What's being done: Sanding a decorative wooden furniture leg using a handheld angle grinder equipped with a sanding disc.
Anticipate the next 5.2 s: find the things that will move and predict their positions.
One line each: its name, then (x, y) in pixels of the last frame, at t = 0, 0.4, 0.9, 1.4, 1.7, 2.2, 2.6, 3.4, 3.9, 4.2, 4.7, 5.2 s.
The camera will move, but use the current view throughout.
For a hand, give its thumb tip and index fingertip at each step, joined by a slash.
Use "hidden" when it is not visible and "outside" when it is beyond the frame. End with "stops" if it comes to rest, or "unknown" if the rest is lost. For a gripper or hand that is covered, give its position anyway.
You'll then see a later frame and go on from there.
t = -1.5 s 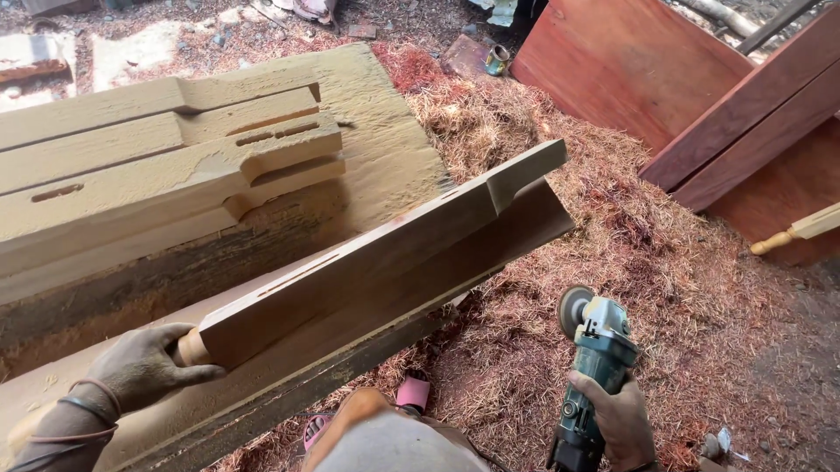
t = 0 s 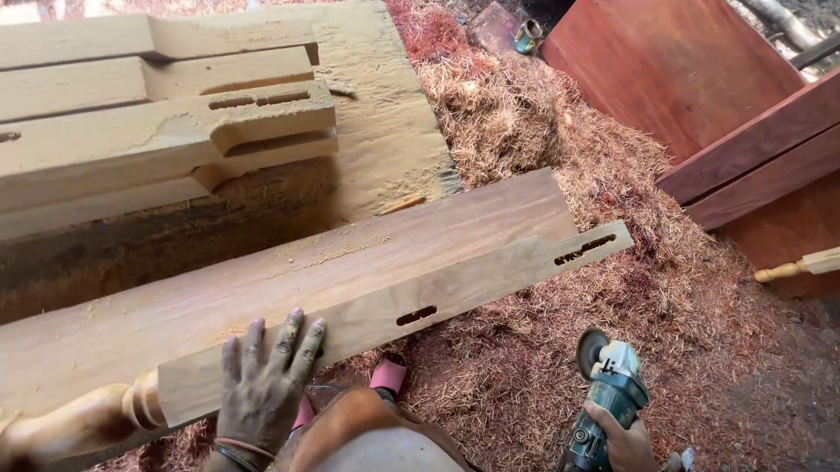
turned wooden furniture leg: (349, 328) (357, 327) (365, 327) (351, 325) (368, 302) (361, 288) (359, 304) (351, 302) (345, 318) (334, 331) (270, 374) (270, 374)
green angle grinder: (608, 406) (602, 397) (594, 385) (579, 381) (593, 391) (593, 400) (589, 402) (616, 395) (623, 368) (550, 369) (364, 431) outside
left hand: (294, 367)/(318, 318) (324, 371)/(303, 309) (327, 355)/(349, 302) (318, 353)/(345, 299) (325, 352)/(333, 280) (345, 321)/(320, 259) (324, 358)/(306, 295) (380, 328)/(355, 267) (335, 352)/(307, 278) (235, 404)/(210, 344) outside/(357, 430) outside
right hand: (592, 405)/(593, 402) (588, 393)/(595, 391) (581, 378)/(589, 377) (566, 375)/(574, 374) (579, 384)/(585, 379) (582, 395)/(587, 390) (578, 396)/(582, 390) (600, 401)/(599, 392) (600, 385)/(605, 358) (521, 385)/(541, 347) (334, 454)/(384, 391) outside/(211, 448)

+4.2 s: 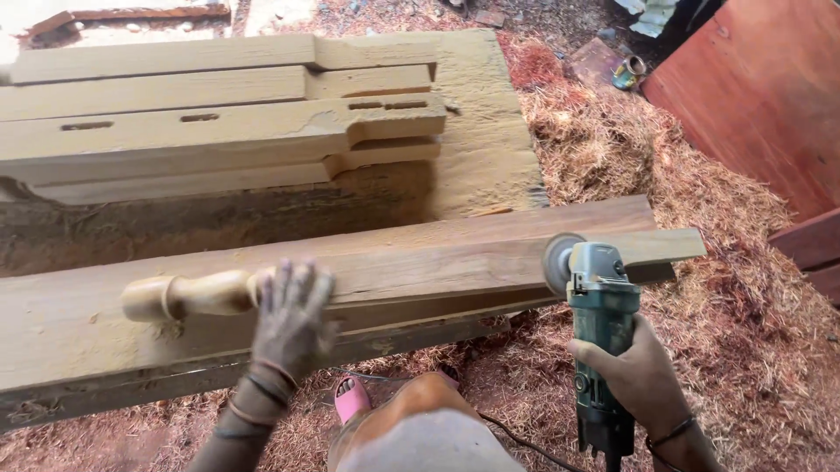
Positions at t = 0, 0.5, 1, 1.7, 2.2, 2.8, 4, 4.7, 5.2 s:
green angle grinder: (602, 338) (439, 343) (309, 362) (303, 363) (355, 356) (474, 338) (315, 343) (297, 347) (418, 325)
left hand: (334, 321)/(326, 268) (446, 461)/(433, 344) (320, 444)/(309, 349) (313, 443)/(314, 354) (370, 433)/(363, 348) (485, 423)/(472, 331) (330, 423)/(328, 343) (319, 419)/(311, 343) (440, 397)/(426, 327)
right hand: (574, 345)/(596, 323) (412, 360)/(455, 325) (292, 389)/(322, 337) (281, 391)/(309, 343) (337, 378)/(358, 341) (456, 354)/(468, 329) (293, 371)/(315, 325) (267, 377)/(293, 328) (401, 347)/(419, 306)

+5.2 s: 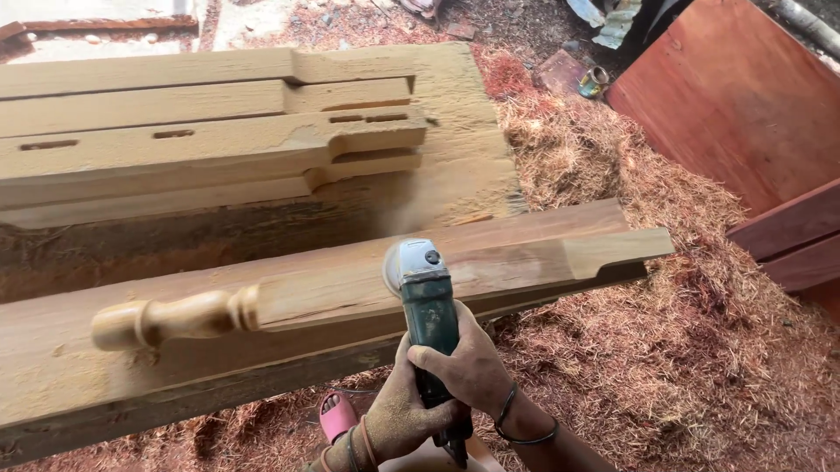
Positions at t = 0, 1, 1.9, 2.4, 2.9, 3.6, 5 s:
green angle grinder: (430, 328) (537, 313) (288, 352) (387, 329) (513, 305) (575, 309) (426, 322)
left hand: (460, 399)/(437, 330) (572, 380)/(544, 311) (329, 419)/(304, 359) (420, 391)/(390, 338) (538, 369)/(506, 314) (604, 369)/(579, 306) (450, 386)/(422, 326)
right hand: (416, 351)/(429, 308) (523, 331)/(526, 299) (268, 392)/(296, 322) (381, 358)/(398, 302) (512, 327)/(516, 279) (560, 323)/(563, 294) (425, 347)/(431, 298)

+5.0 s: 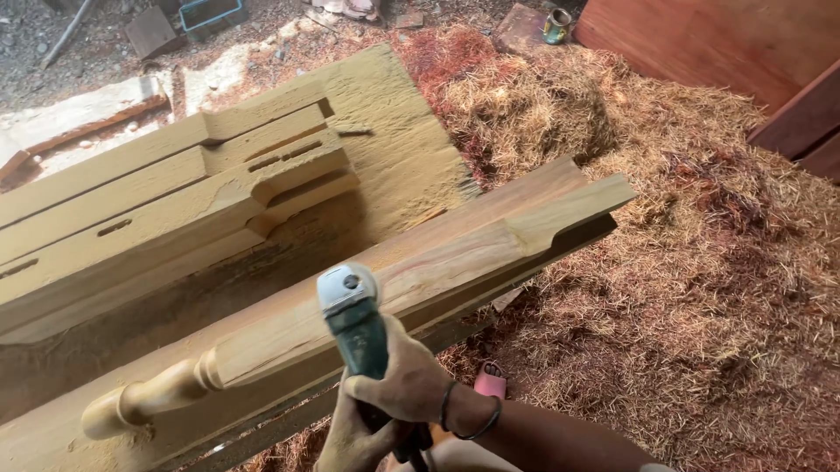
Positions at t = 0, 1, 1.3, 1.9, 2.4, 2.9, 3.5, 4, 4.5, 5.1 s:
green angle grinder: (366, 354) (494, 300) (490, 303) (509, 306) (510, 312) (512, 317) (509, 324) (502, 326) (506, 330) (491, 329)
left hand: (403, 413)/(377, 354) (524, 366)/(493, 305) (521, 367)/(490, 305) (535, 375)/(507, 311) (534, 382)/(505, 315) (542, 391)/(509, 322) (539, 396)/(505, 322) (532, 398)/(493, 323) (535, 398)/(499, 324) (519, 398)/(484, 325)
right hand: (353, 386)/(367, 329) (484, 320)/(494, 277) (485, 331)/(485, 279) (503, 331)/(503, 279) (504, 336)/(505, 285) (504, 345)/(511, 289) (499, 352)/(504, 299) (495, 355)/(503, 298) (498, 357)/(508, 295) (487, 357)/(495, 295)

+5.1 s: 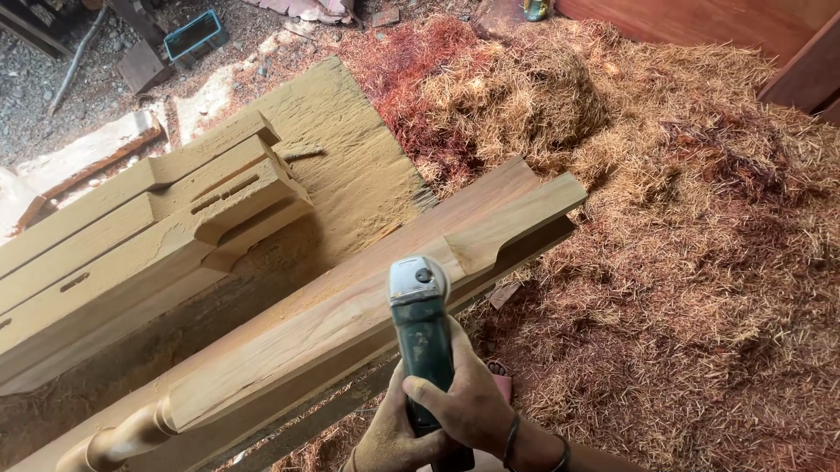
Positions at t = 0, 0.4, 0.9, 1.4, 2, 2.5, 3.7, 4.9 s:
green angle grinder: (425, 350) (425, 343) (427, 332) (422, 327) (427, 321) (363, 355) (372, 391) (419, 371)
left hand: (451, 423)/(428, 343) (448, 413)/(426, 338) (449, 400)/(427, 327) (442, 395)/(430, 329) (448, 388)/(437, 323) (389, 418)/(373, 352) (404, 464)/(381, 379) (450, 455)/(427, 363)
right hand: (413, 384)/(430, 314) (413, 374)/(432, 308) (413, 357)/(431, 295) (408, 352)/(423, 294) (411, 345)/(424, 297) (347, 385)/(375, 313) (361, 429)/(370, 352) (411, 400)/(413, 349)

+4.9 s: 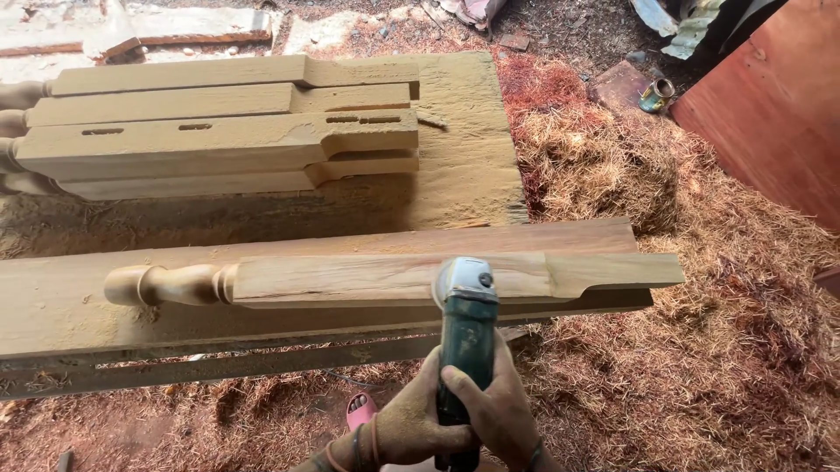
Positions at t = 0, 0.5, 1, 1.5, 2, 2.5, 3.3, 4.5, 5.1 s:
green angle grinder: (466, 351) (295, 354) (255, 349) (355, 339) (468, 337) (522, 341) (297, 356) (488, 343) (506, 341)
left hand: (475, 432)/(470, 348) (304, 432)/(307, 351) (265, 418)/(273, 345) (361, 403)/(361, 331) (474, 405)/(469, 329) (525, 414)/(520, 333) (298, 432)/(311, 350) (490, 418)/(485, 336) (510, 419)/(506, 334)
right hand: (450, 372)/(462, 330) (268, 384)/(306, 317) (220, 377)/(254, 319) (332, 361)/(358, 307) (453, 355)/(469, 309) (507, 354)/(517, 328) (274, 380)/(298, 331) (472, 360)/(485, 329) (492, 354)/(501, 328)

